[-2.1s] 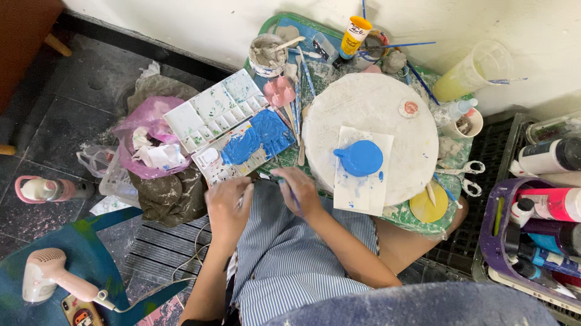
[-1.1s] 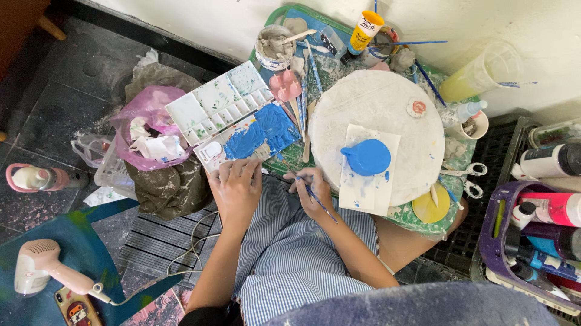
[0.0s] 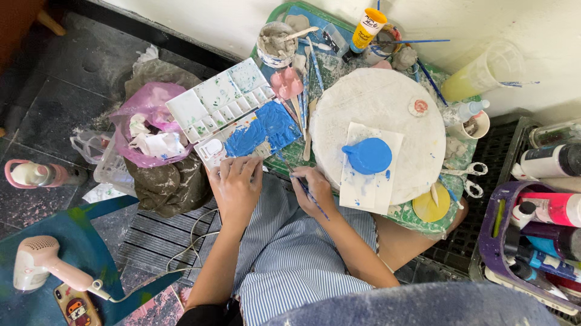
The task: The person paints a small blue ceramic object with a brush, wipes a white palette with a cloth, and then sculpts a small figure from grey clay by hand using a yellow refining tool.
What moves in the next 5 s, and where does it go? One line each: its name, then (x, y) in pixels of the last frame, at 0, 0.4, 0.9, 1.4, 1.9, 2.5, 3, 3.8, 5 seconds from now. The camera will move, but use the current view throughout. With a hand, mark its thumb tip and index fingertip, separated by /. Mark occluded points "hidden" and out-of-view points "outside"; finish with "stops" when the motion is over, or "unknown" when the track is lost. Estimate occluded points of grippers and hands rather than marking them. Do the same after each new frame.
white folding paint palette: (234, 118) (234, 118) (234, 118) (234, 122) (218, 120) (278, 76) (457, 117) (456, 143) (364, 87)
blue paintbrush: (307, 192) (305, 192) (307, 190) (326, 210) (331, 214) (445, 195) (492, 223) (475, 205) (463, 200)
left hand: (260, 165)/(257, 160) (260, 165)/(257, 160) (260, 165)/(258, 160) (191, 151)/(182, 142) (182, 148)/(182, 137) (219, 104)/(218, 86) (374, 98)/(385, 78) (382, 132)/(387, 90) (291, 72)/(296, 65)
right hand: (293, 178)/(296, 172) (290, 175)/(292, 170) (291, 174)/(293, 168) (308, 194)/(302, 186) (322, 206)/(314, 201) (422, 190)/(423, 186) (483, 180)/(470, 168) (452, 174)/(458, 159) (475, 216)/(448, 183)

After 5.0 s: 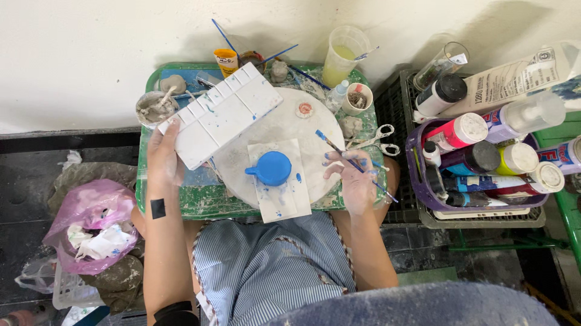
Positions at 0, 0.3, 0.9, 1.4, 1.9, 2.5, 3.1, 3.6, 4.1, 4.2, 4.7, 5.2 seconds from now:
white folding paint palette: (221, 115) (231, 118) (234, 117) (235, 117) (223, 116) (469, 34) stops
blue paintbrush: (356, 166) (358, 168) (345, 161) (341, 145) (307, 62) (246, 27) outside stops
white tissue: hidden hidden hidden hidden hidden hidden hidden hidden hidden hidden (527, 76) (553, 60)
left hand: (173, 122)/(177, 113) (185, 123)/(191, 116) (190, 121)/(194, 116) (190, 125)/(190, 116) (202, 152)/(195, 136) (186, 173)/(169, 155) (263, 98)/(252, 69) (483, 72)/(505, 50) (486, 61)/(480, 63) (488, 60)/(482, 63) (519, 70)/(515, 71) (557, 43)/(551, 43)
right hand: (376, 172)/(348, 153) (373, 178)/(348, 158) (358, 163)/(344, 153) (356, 150)/(349, 144) (316, 58)/(311, 60) (250, 34)/(256, 46) (327, 47)/(330, 23) (551, 54)/(547, 49) (530, 78)/(535, 66) (532, 80)/(535, 68) (553, 85)/(554, 77) outside

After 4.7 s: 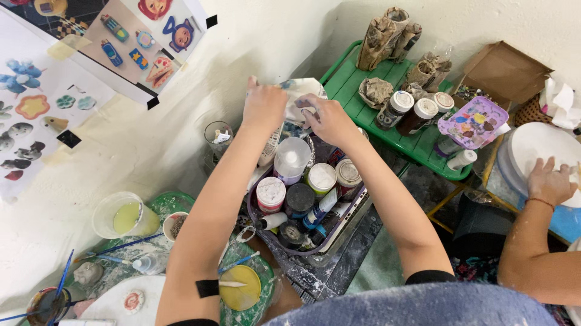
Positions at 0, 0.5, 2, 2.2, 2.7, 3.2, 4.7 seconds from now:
white tissue: (292, 101) (290, 90) (310, 86) (313, 86) (304, 80) (276, 54) outside
left hand: (283, 103)/(282, 104) (278, 81)/(277, 80) (298, 93)/(296, 92) (301, 93)/(296, 91) (291, 63)/(294, 69) (239, 13)/(238, 15) outside
right hand: (305, 110)/(301, 103) (330, 94)/(329, 89) (322, 106)/(320, 99) (322, 108)/(320, 100) (320, 108)/(323, 104) (319, 109)/(321, 105) outside

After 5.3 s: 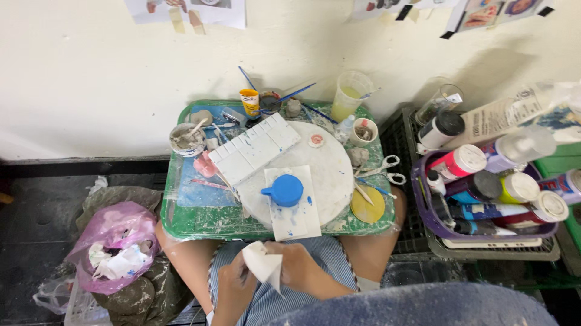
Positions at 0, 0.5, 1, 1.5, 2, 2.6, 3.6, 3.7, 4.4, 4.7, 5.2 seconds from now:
white tissue: (263, 264) (274, 263) (283, 273) (298, 264) (304, 264) (287, 259) (223, 205) (226, 202) (232, 207) stops
left hand: (259, 263)/(257, 250) (266, 261)/(259, 256) (272, 263)/(267, 257) (289, 267)/(285, 253) (295, 272)/(296, 258) (285, 261)/(283, 249) (214, 204)/(205, 195) (223, 202)/(214, 191) (222, 211)/(211, 196) (237, 220)/(229, 204) (239, 222)/(235, 208)
right hand: (266, 269)/(268, 255) (271, 273)/(265, 268) (277, 275)/(275, 271) (290, 272)/(285, 262) (305, 253)/(292, 244) (293, 254)/(283, 240) (363, 225)/(351, 229) (361, 224)/(352, 227) (363, 219)/(355, 212) (366, 218)/(362, 203) (363, 218)/(358, 203)

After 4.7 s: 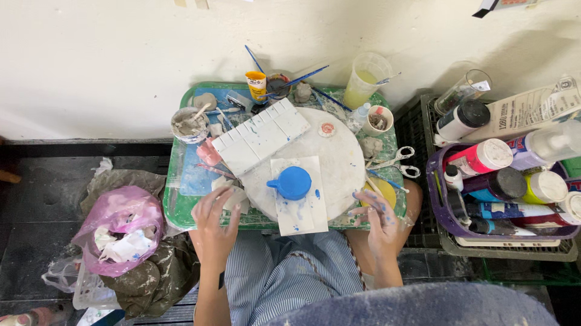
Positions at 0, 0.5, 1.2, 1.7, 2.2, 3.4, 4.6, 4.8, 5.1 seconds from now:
grey clay figure: (302, 91) (302, 91) (303, 88) (299, 86) (302, 77) (312, 185) (325, 185) (326, 186) (320, 190)
left hand: (238, 207)/(230, 191) (240, 208)/(236, 195) (216, 176)/(217, 174) (217, 175)/(216, 171) (218, 174)/(216, 170) (308, 206)/(300, 174) (313, 206)/(314, 176) (314, 207)/(315, 178) (315, 210)/(308, 177)
right hand: (371, 207)/(368, 191) (368, 206)/(363, 191) (303, 100)/(309, 87) (303, 97)/(306, 75) (303, 87)/(308, 71) (325, 210)/(337, 165) (353, 170)/(362, 151) (352, 171)/(360, 153) (359, 190)/(367, 178)

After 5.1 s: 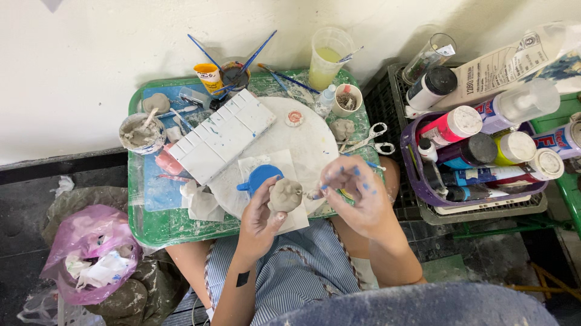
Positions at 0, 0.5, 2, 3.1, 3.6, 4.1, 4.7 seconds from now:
left hand: (286, 213)/(275, 178) (290, 216)/(275, 183) (292, 218)/(277, 184) (288, 214)/(271, 182) (292, 216)/(273, 185) (298, 217)/(273, 191) (293, 210)/(271, 199)
right hand: (326, 190)/(332, 177) (326, 200)/(327, 195) (331, 206)/(331, 200) (310, 218)/(311, 217) (312, 207)/(329, 186) (322, 207)/(331, 193) (323, 215)/(323, 204)

